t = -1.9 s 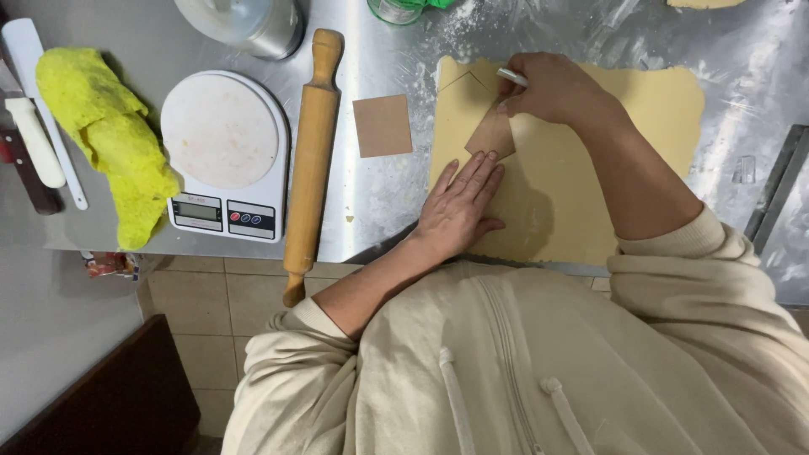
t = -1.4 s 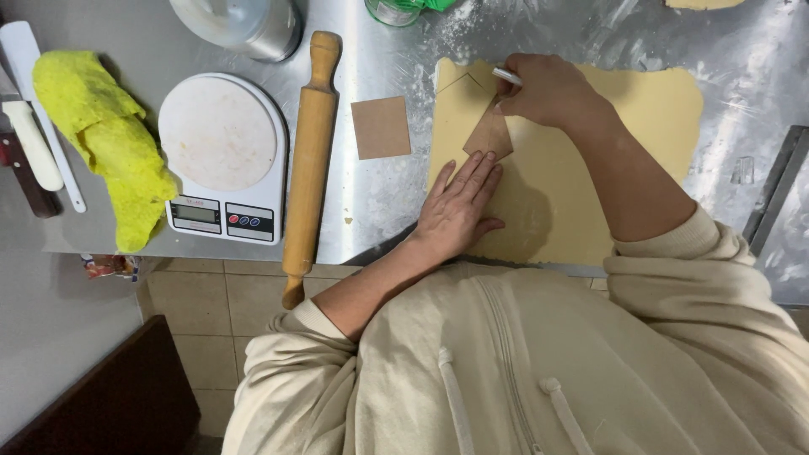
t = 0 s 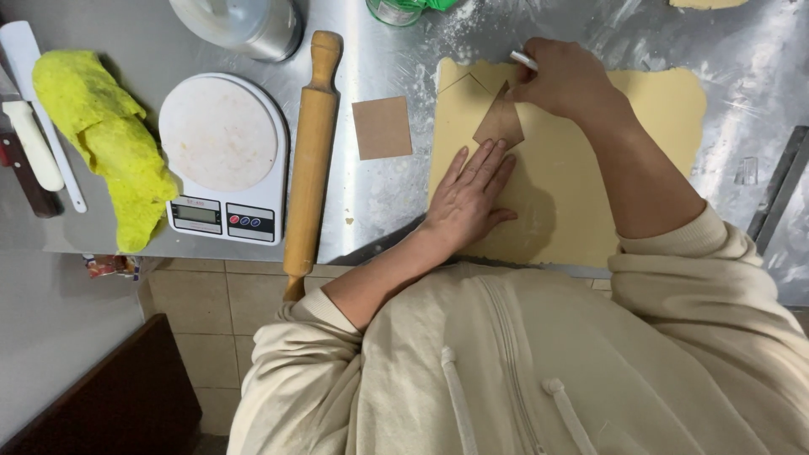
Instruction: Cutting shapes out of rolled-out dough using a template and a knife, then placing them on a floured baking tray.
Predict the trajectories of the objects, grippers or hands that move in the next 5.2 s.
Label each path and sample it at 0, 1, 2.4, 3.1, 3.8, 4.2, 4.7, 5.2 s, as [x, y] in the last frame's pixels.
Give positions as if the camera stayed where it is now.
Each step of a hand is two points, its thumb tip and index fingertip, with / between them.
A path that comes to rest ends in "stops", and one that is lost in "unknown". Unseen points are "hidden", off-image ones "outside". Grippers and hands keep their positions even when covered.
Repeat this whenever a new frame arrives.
kite-shaped brown cardboard template: [501, 121] [505, 112] [508, 111] [506, 110] [504, 109] [509, 103] [506, 107] [504, 115]
silver craft knife with dark grip: [526, 62] [535, 52] [540, 52] [537, 49] [536, 50] [535, 48] [638, 79] [578, 113]
left hand: [512, 218]/[510, 158] [519, 211]/[515, 149] [520, 210]/[516, 147] [521, 209]/[515, 147] [523, 197]/[512, 135] [533, 161]/[512, 101] [493, 133]/[507, 113] [488, 135]/[501, 108]
right hand: [514, 96]/[528, 72] [520, 88]/[536, 67] [524, 88]/[541, 69] [523, 84]/[539, 63] [521, 87]/[537, 65] [521, 85]/[538, 64] [669, 53]/[642, 59] [571, 129]/[576, 120]

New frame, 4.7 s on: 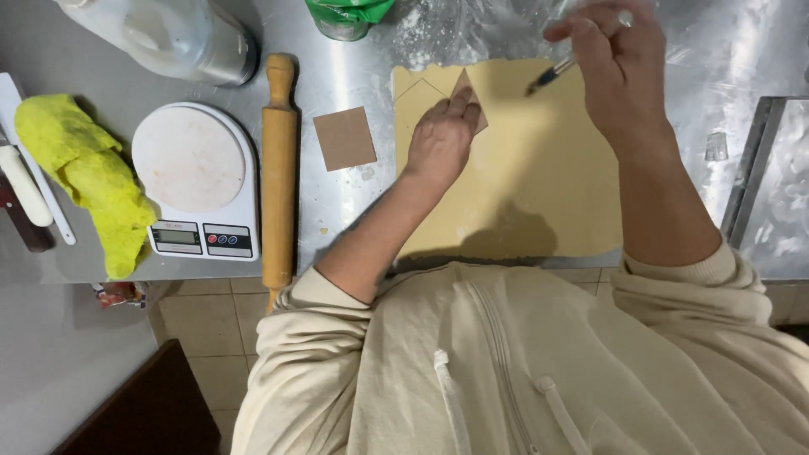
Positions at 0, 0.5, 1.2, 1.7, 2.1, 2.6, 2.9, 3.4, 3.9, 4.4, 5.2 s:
silver craft knife with dark grip: [571, 59] [530, 99] [499, 113] [497, 112] [495, 109] [495, 106] [495, 105] [498, 113] [506, 130] [511, 144] [509, 128]
left hand: [460, 130]/[471, 109] [457, 132]/[465, 105] [452, 136]/[466, 100] [454, 136]/[467, 97] [454, 139]/[468, 98] [456, 135]/[468, 96] [454, 136]/[468, 99] [454, 135]/[468, 95] [453, 134]/[469, 100] [453, 133]/[468, 96] [457, 125]/[470, 89]
right hand: [593, 31]/[573, 40] [525, 116]/[529, 106] [497, 122]/[493, 103] [498, 123]/[492, 103] [494, 121]/[489, 100] [495, 118]/[487, 96] [494, 119]/[487, 97] [496, 125]/[490, 105] [503, 140]/[500, 123] [507, 154]/[503, 139] [508, 136]/[500, 123]

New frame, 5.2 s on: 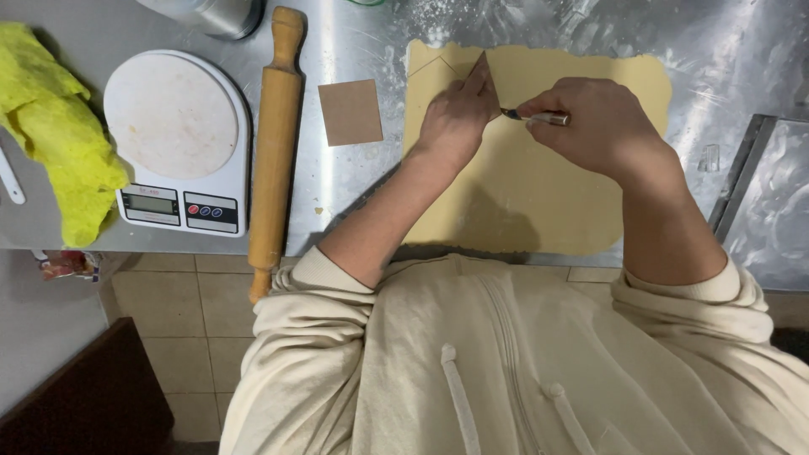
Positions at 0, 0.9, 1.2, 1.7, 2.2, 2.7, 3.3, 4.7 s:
silver craft knife with dark grip: [533, 116] [560, 126] [559, 118] [548, 106] [546, 107] [541, 110] [536, 112] [514, 125]
left hand: [470, 111]/[488, 73] [474, 103]/[486, 82] [494, 90]/[484, 74] [489, 105]/[488, 96] [490, 108]/[490, 97] [489, 110]/[489, 96] [484, 108]/[488, 97] [491, 103]/[483, 96]
right hand: [532, 125]/[524, 111] [562, 134]/[553, 119] [553, 118]/[554, 108] [543, 104]/[547, 96] [541, 107]/[544, 100] [537, 110]/[541, 101] [527, 113]/[533, 102] [506, 127]/[510, 115]

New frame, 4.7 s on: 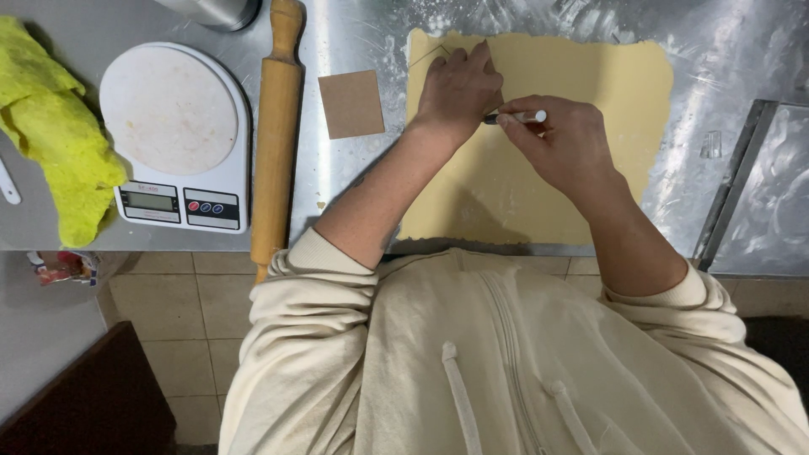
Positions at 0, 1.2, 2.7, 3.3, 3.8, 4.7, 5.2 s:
kite-shaped brown cardboard template: [484, 80] [485, 94] [486, 97] [486, 97] [487, 98] [481, 78] [495, 75]
silver craft knife with dark grip: [513, 118] [530, 139] [497, 139] [502, 140] [511, 144] [596, 107] [568, 35]
left hand: [488, 96]/[480, 89] [486, 94]/[482, 89] [485, 93]/[485, 91] [485, 90]/[485, 88] [486, 89]/[486, 88] [491, 104]/[484, 98] [523, 144]/[497, 96]
right hand: [505, 119]/[508, 107] [528, 146]/[522, 132] [491, 146]/[482, 128] [499, 149]/[491, 131] [510, 154]/[500, 138] [600, 119]/[596, 111] [568, 37]/[567, 20]

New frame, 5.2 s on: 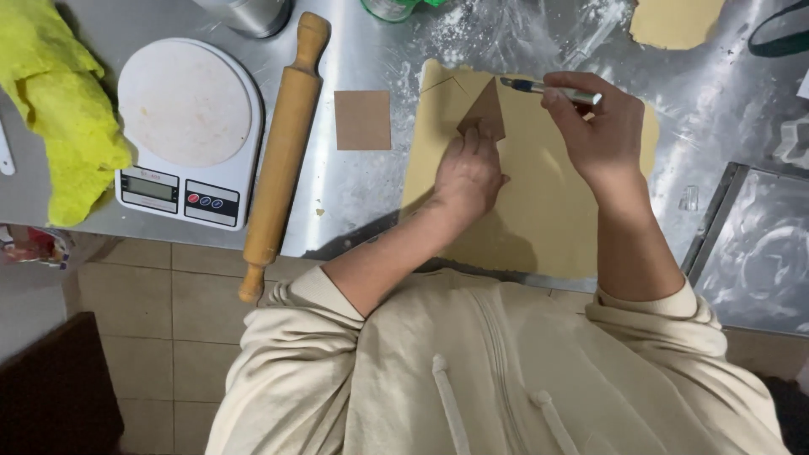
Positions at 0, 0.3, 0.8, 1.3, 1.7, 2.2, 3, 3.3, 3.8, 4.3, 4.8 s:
silver craft knife with dark grip: [551, 91] [532, 96] [551, 87] [548, 85] [546, 84] [543, 83] [543, 83] [544, 79] [545, 56] [548, 44] [546, 49]
left hand: [504, 181]/[485, 134] [521, 189]/[493, 133] [524, 195]/[496, 135] stops
right hand: [551, 92]/[551, 78] [537, 92]/[533, 87] [568, 77]/[566, 78] [554, 87]/[551, 79] [548, 90]/[548, 79] [544, 88]/[546, 79] [542, 88]/[544, 80] [545, 85]/[545, 76] [548, 61]/[542, 53] [557, 49]/[551, 39] [563, 42]/[556, 38]

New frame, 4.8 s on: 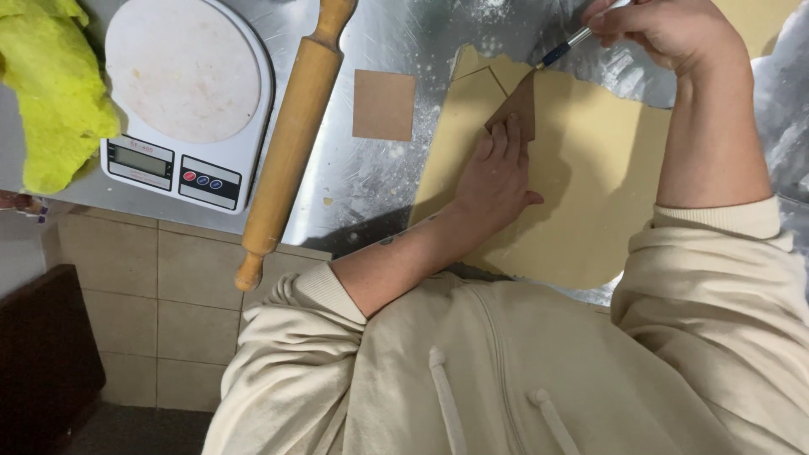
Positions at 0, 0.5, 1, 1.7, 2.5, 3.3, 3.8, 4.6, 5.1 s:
kite-shaped brown cardboard template: [517, 109] [516, 110] [518, 111] [520, 108] [528, 110] [598, 142] [580, 151] [561, 98] [576, 96]
silver craft knife with dark grip: [583, 33] [574, 34] [582, 48] [594, 71] [583, 51] [670, 177] [620, 204] [622, 205] [618, 170]
left hand: [537, 202]/[517, 132] [538, 202]/[515, 133] [538, 202]/[516, 134] [539, 209]/[523, 136] [529, 226]/[520, 151] [563, 149]/[569, 130] [587, 116]/[601, 98] [577, 56]/[587, 56] [543, 82]/[586, 50]

